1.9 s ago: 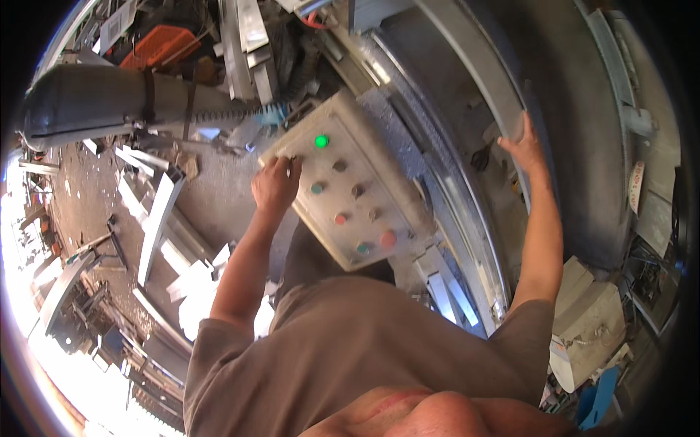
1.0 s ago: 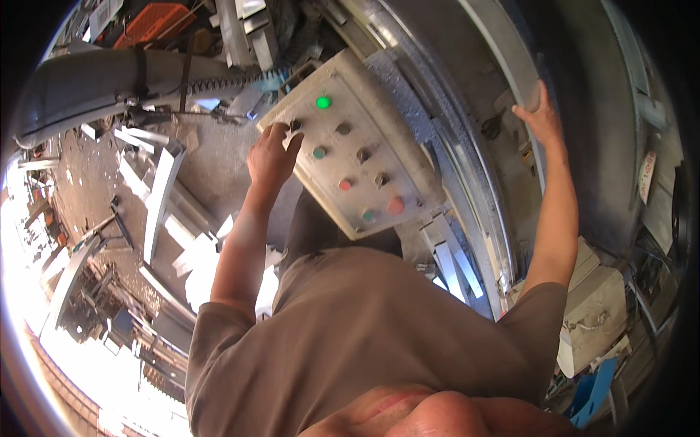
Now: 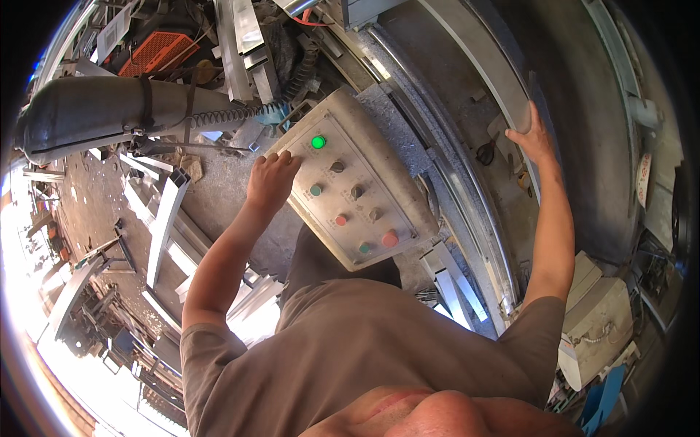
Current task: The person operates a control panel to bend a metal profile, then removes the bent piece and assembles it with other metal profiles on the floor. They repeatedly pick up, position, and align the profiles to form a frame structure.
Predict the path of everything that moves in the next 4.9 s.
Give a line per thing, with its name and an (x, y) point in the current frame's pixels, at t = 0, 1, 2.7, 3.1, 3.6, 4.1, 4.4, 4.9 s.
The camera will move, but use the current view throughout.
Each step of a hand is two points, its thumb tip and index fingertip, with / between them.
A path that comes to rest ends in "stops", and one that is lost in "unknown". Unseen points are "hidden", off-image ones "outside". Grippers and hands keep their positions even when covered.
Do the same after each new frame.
long silver rectangular metal profile: (503, 81) (513, 100) (502, 81) (497, 79) stops
left hand: (289, 170)/(296, 164) (291, 169)/(288, 162) (361, 247)/(351, 248) (361, 248)/(356, 245) stops

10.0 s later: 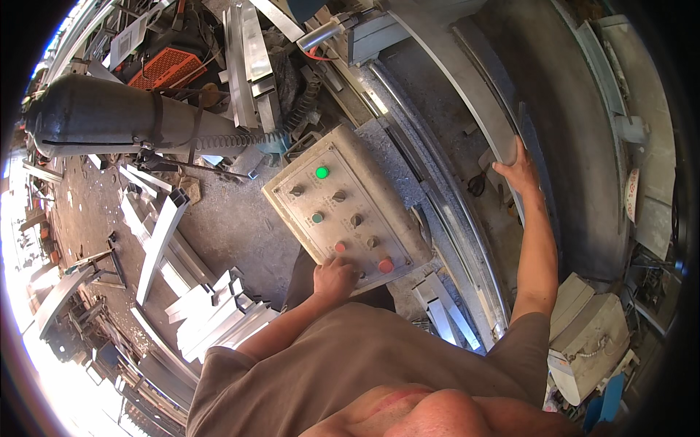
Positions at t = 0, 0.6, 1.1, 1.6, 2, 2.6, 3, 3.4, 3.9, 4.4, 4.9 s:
long silver rectangular metal profile: (485, 113) (485, 112) (484, 112) (484, 112) (485, 111) (485, 111) (487, 111) (488, 112) (488, 111) (493, 108) (499, 118)
left hand: (356, 275)/(353, 272) (356, 275)/(353, 272) (356, 275)/(352, 272) (356, 275)/(353, 272) (356, 275)/(353, 271) (359, 279)/(350, 276) (360, 284)/(348, 277) (360, 286)/(349, 276) (359, 287)/(348, 276) (357, 282)/(348, 275) (300, 196)/(287, 198)

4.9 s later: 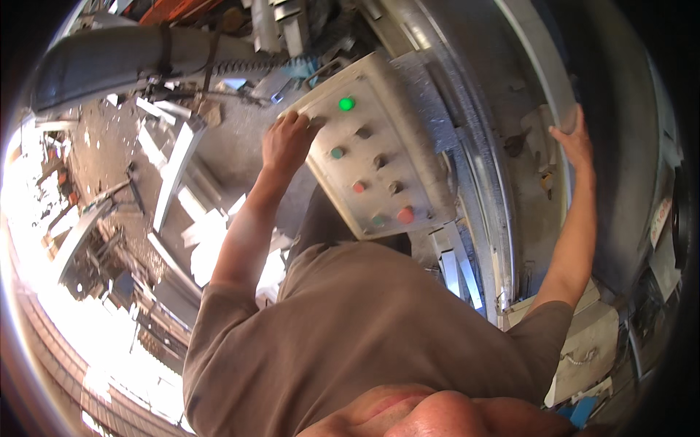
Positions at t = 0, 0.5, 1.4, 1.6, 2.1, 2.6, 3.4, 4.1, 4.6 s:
long silver rectangular metal profile: (556, 85) (563, 85) (540, 177) (496, 217) (439, 255) (423, 253) (445, 235) stops
left hand: (321, 127)/(306, 129) (318, 121)/(304, 136) (336, 157)/(332, 148) (337, 147)/(333, 138) (372, 127)/(368, 113) (373, 127)/(365, 113) (375, 119)/(362, 120) stops
right hand: (553, 127)/(578, 102) (565, 144)/(588, 117) (505, 218)/(549, 197) (446, 258)/(498, 243) (372, 287)/(419, 289) (359, 286)/(403, 289) (370, 288)/(415, 287) (369, 285)/(415, 282) (371, 283)/(417, 280)

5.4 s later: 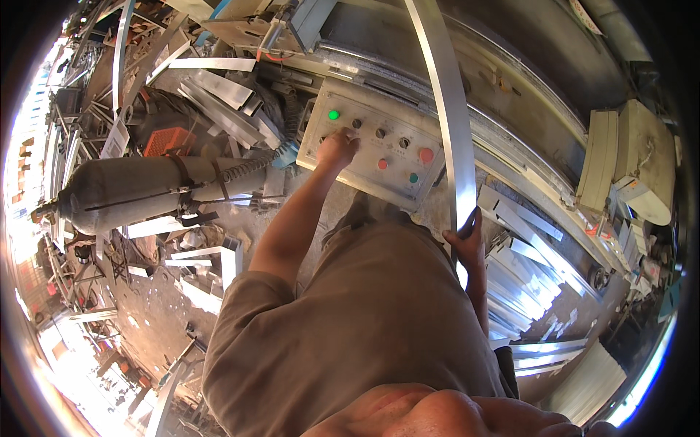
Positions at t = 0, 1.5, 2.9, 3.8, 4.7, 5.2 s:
long silver rectangular metal profile: (459, 153) (462, 170) (339, 192) (198, 330) (204, 378) (191, 392)
left hand: (358, 142)/(350, 137) (384, 199)/(383, 182) (374, 216)/(364, 203) (151, 365)/(151, 357) outside outside
right hand: (445, 234)/(478, 209) (450, 247)/(480, 221) (424, 278)/(430, 234) (305, 304)/(278, 278) (211, 339)/(189, 345) (177, 361)/(167, 369)

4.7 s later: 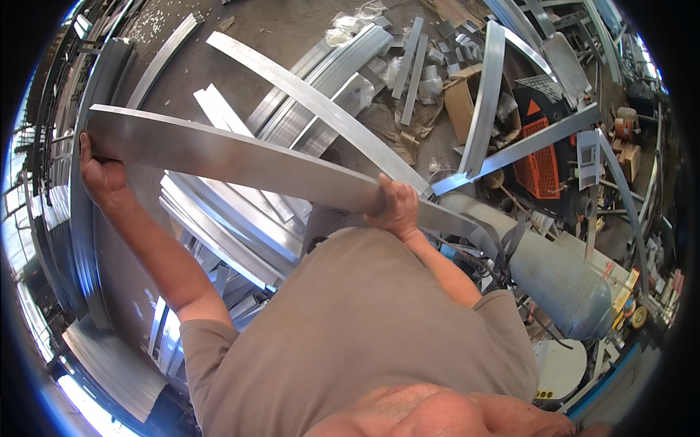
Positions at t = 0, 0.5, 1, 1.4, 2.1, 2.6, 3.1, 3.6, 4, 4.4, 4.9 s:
long silver rectangular metal profile: (301, 178) (244, 74) outside outside hidden hidden hidden hidden hidden hidden hidden
left hand: (84, 137)/(90, 127) (90, 112)/(87, 111) (135, 37)/(129, 38) outside unknown
right hand: (370, 212)/(382, 175) (355, 100)/(341, 47) (326, 4)/outside outside unknown

